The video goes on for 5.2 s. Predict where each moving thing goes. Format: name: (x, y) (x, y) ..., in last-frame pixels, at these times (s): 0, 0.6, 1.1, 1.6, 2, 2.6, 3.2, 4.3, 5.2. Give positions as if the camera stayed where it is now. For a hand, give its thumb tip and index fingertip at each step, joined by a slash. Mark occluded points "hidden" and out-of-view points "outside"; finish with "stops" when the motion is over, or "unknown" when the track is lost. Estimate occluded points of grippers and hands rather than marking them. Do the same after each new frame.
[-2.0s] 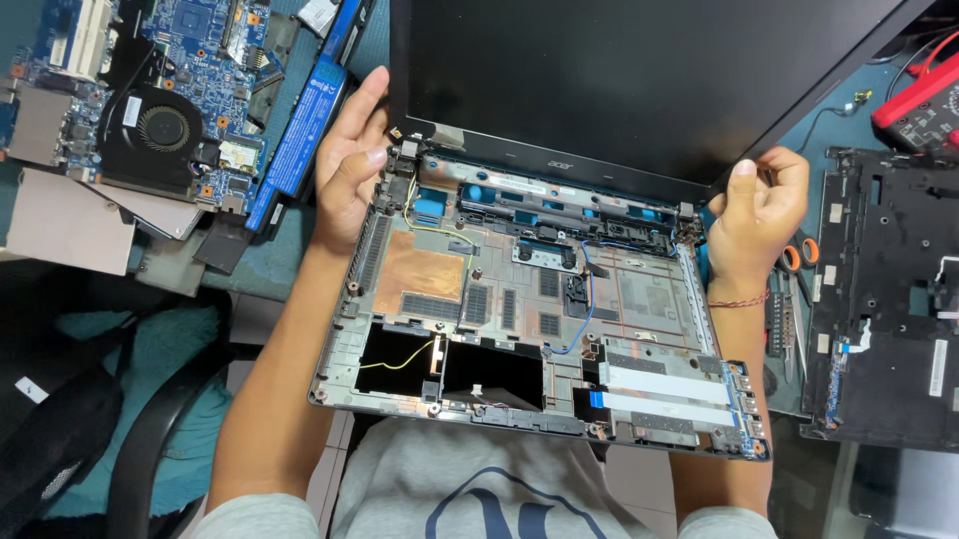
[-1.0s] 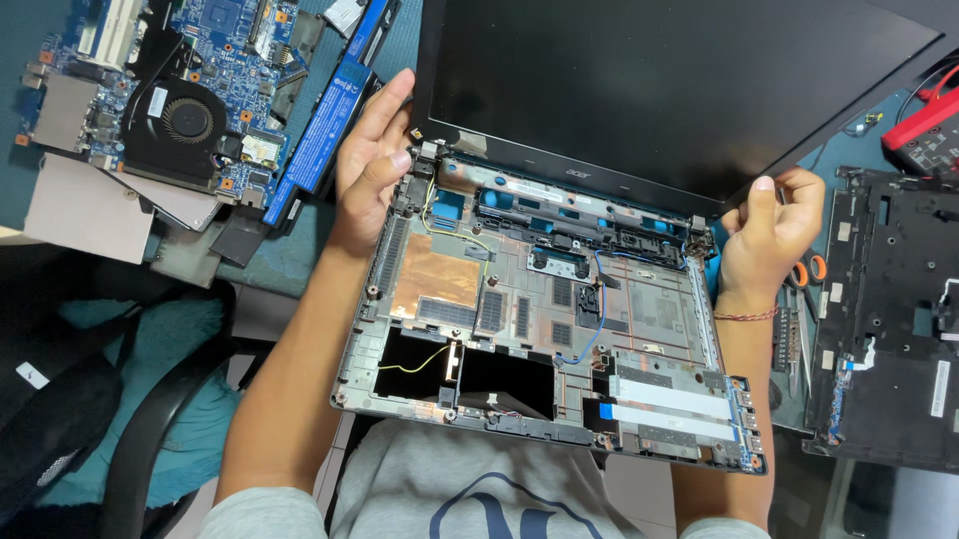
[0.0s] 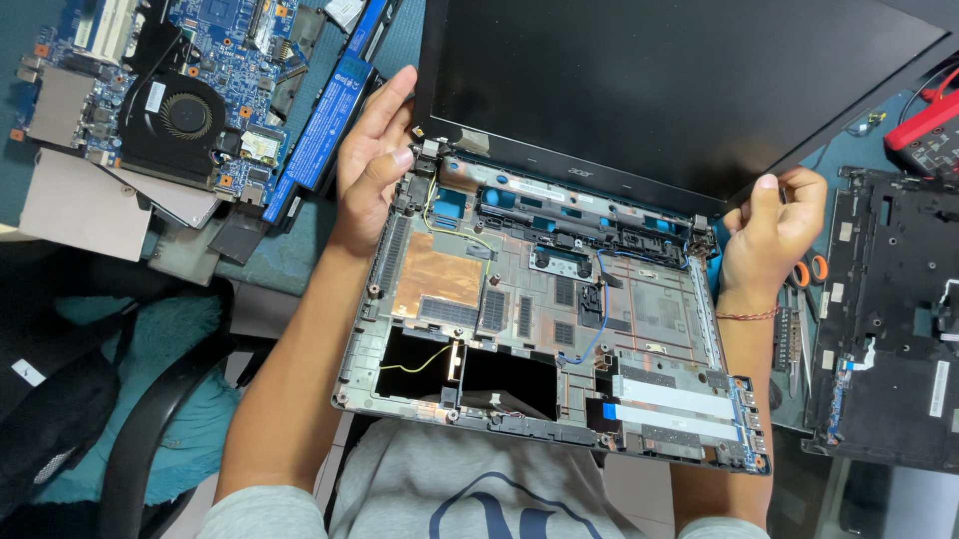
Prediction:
thin blue antenna wire: (604, 314) (604, 314) (604, 314) (604, 314) (604, 314) (604, 314) (604, 314) (604, 314) (500, 311)
left hand: (407, 165)/(416, 79) (407, 161)/(413, 81) (405, 164)/(415, 81) (405, 171)/(414, 83) (407, 166)/(415, 80) (389, 141)/(410, 102) (367, 149)/(398, 152) (378, 167)/(391, 172) (437, 369)/(439, 353)
right hand: (772, 186)/(775, 190) (765, 186)/(771, 183) (765, 187)/(771, 184) (774, 189)/(779, 195) (772, 186)/(776, 192) (741, 184)/(751, 170) (701, 211)/(710, 207) (762, 240)/(753, 245) (549, 331)/(549, 331)

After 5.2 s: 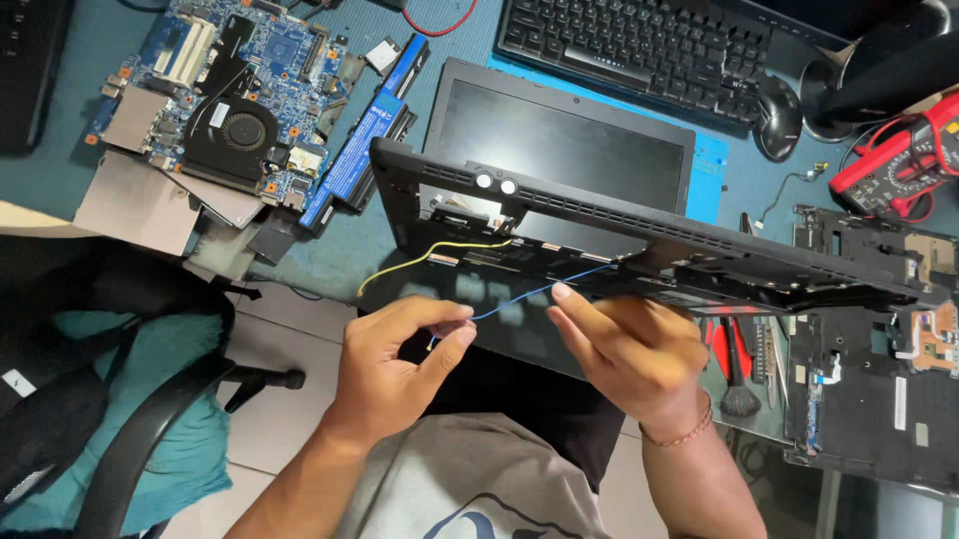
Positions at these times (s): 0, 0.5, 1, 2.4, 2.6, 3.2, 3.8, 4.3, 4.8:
thin blue antenna wire: (517, 298) (516, 294) (543, 340) (548, 285) (545, 286) (540, 277) (538, 259) stops
left hand: (468, 338)/(468, 326) (470, 327)/(474, 316) (532, 333)/(499, 293) (514, 265)/(514, 265) (512, 267)/(512, 275) (504, 265)/(507, 267) (451, 138)/(486, 168) (508, 248)/(518, 253) (517, 237)/(514, 240)
right hand: (562, 310)/(564, 303) (563, 282)/(562, 288) (553, 356)/(559, 352) (582, 293)/(573, 298) (578, 292)/(571, 297) (565, 290)/(570, 300) (556, 277)/(562, 285) (556, 259)/(555, 275) (552, 262)/(544, 282)

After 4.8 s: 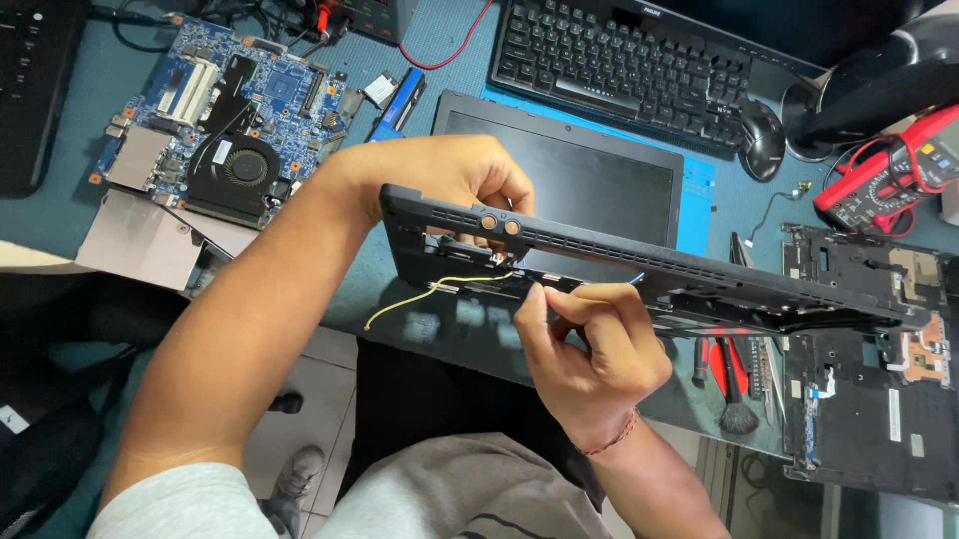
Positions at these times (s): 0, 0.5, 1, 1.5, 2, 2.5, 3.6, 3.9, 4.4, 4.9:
disassembled Acer laptop with screen: (566, 252) (566, 252) (566, 252) (566, 252) (566, 252) (561, 252) (551, 247) (551, 245) (546, 248) (538, 251)
thin blue antenna wire: (536, 279) (566, 292) (597, 291) (604, 290) (600, 291) (503, 251) (490, 246) (491, 252) (491, 251) (487, 245)
left hand: (517, 263)/(514, 266) (510, 233)/(496, 254) (491, 233)/(485, 247) (474, 213)/(469, 231) (474, 203)/(460, 216) (456, 191)/(447, 208) (475, 247)/(488, 247) (482, 259)/(460, 266) (486, 257)/(470, 254) (462, 239)/(448, 233)
right hand: (552, 287)/(545, 307) (583, 308)/(591, 314) (587, 306)/(595, 310) (583, 295)/(575, 305) (598, 303)/(640, 323) (600, 299)/(712, 254) (584, 294)/(624, 235) (583, 286)/(625, 238) (580, 285)/(628, 246) (558, 300)/(617, 239)

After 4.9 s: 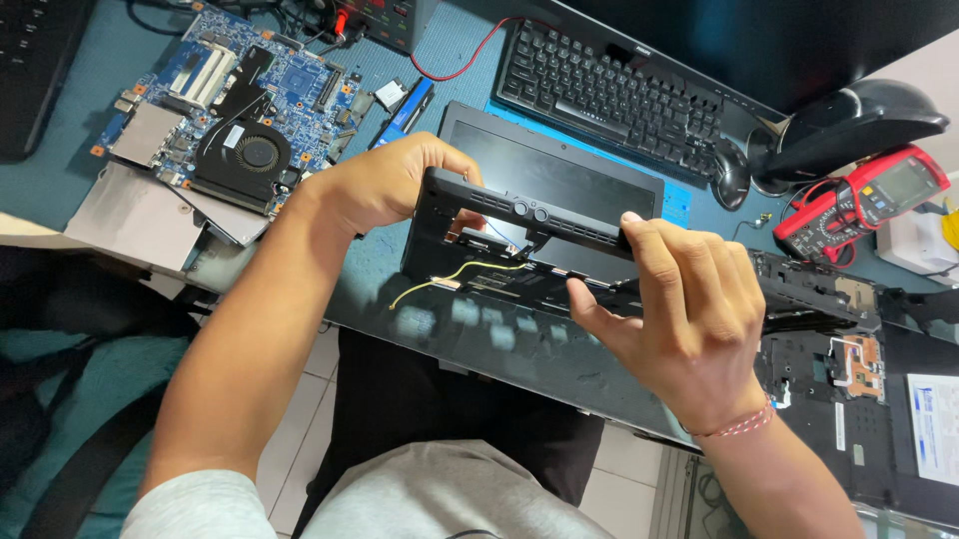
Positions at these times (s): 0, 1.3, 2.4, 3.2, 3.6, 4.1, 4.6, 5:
left hand: (480, 231)/(467, 225) (545, 287)/(564, 265) (564, 293)/(554, 320) (399, 167)/(468, 156) (399, 217)/(493, 216) (475, 255)/(496, 196) (369, 161)/(419, 168) (379, 191)/(431, 203)
right hand: (576, 285)/(633, 231) (589, 286)/(627, 229) (615, 291)/(652, 241) (579, 294)/(632, 235) (583, 293)/(630, 237) (570, 365)/(586, 356) (919, 349)/(902, 330) (683, 301)/(697, 268)

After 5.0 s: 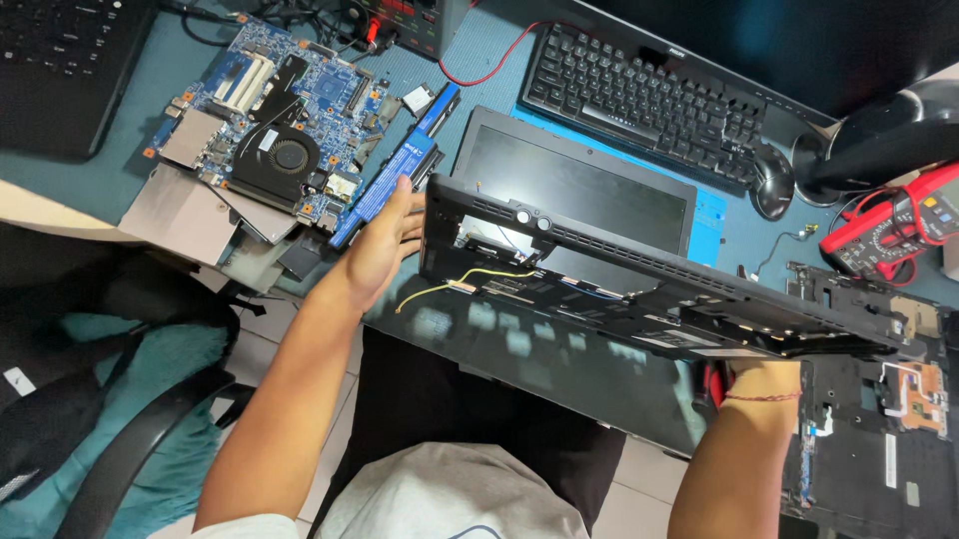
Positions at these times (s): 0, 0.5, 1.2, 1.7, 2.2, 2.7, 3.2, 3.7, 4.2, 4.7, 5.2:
thin blue antenna wire: (506, 240) (506, 240) (506, 240) (506, 240) (506, 240) (506, 240) (447, 310) (469, 309) (489, 308) (506, 307) (455, 336)
left hand: (401, 192)/(454, 205) (460, 229)/(472, 212) (463, 174)/(476, 163) (493, 159)/(493, 124) (492, 159)/(492, 131) stops
right hand: (718, 313)/(734, 279) (715, 286)/(710, 294) (756, 250)/(746, 246) (767, 245)/(767, 244) (771, 264)/(774, 257) (525, 310)/(507, 299) (465, 315)/(457, 316) (494, 316)/(478, 308) (471, 333)/(472, 332) (479, 334)/(458, 326) (482, 317)/(465, 313)

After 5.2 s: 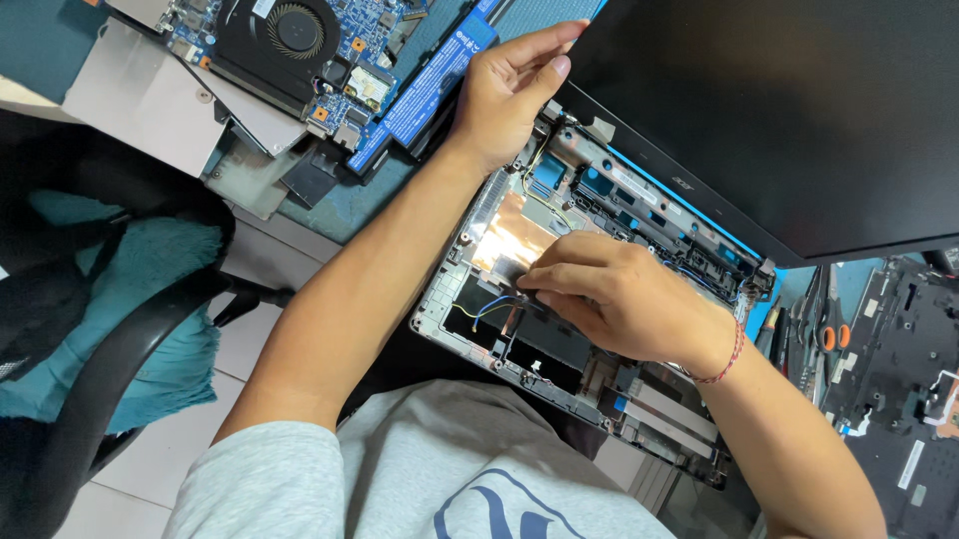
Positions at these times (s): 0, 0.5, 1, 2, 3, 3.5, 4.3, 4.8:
disassembled Acer laptop with screen: (650, 222) (654, 218) (664, 227) (660, 230) (678, 229) (681, 233) (677, 233) (673, 235)
thin blue antenna wire: (494, 304) (490, 305) (555, 317) (546, 310) (638, 285) (631, 290) (630, 323) (631, 320)
left hand: (571, 72)/(581, 35) (569, 76)/(580, 35) (570, 73)/(579, 33) (515, 305)/(522, 306) (597, 345)/(593, 359) (596, 338)/(593, 353) (594, 340)/(582, 339) (600, 348)/(616, 358)
right hand: (542, 303)/(520, 292) (561, 326)/(526, 301) (945, 282)/outside (940, 258)/(949, 239) (940, 270)/outside (940, 273)/outside (941, 273)/outside (934, 270)/outside

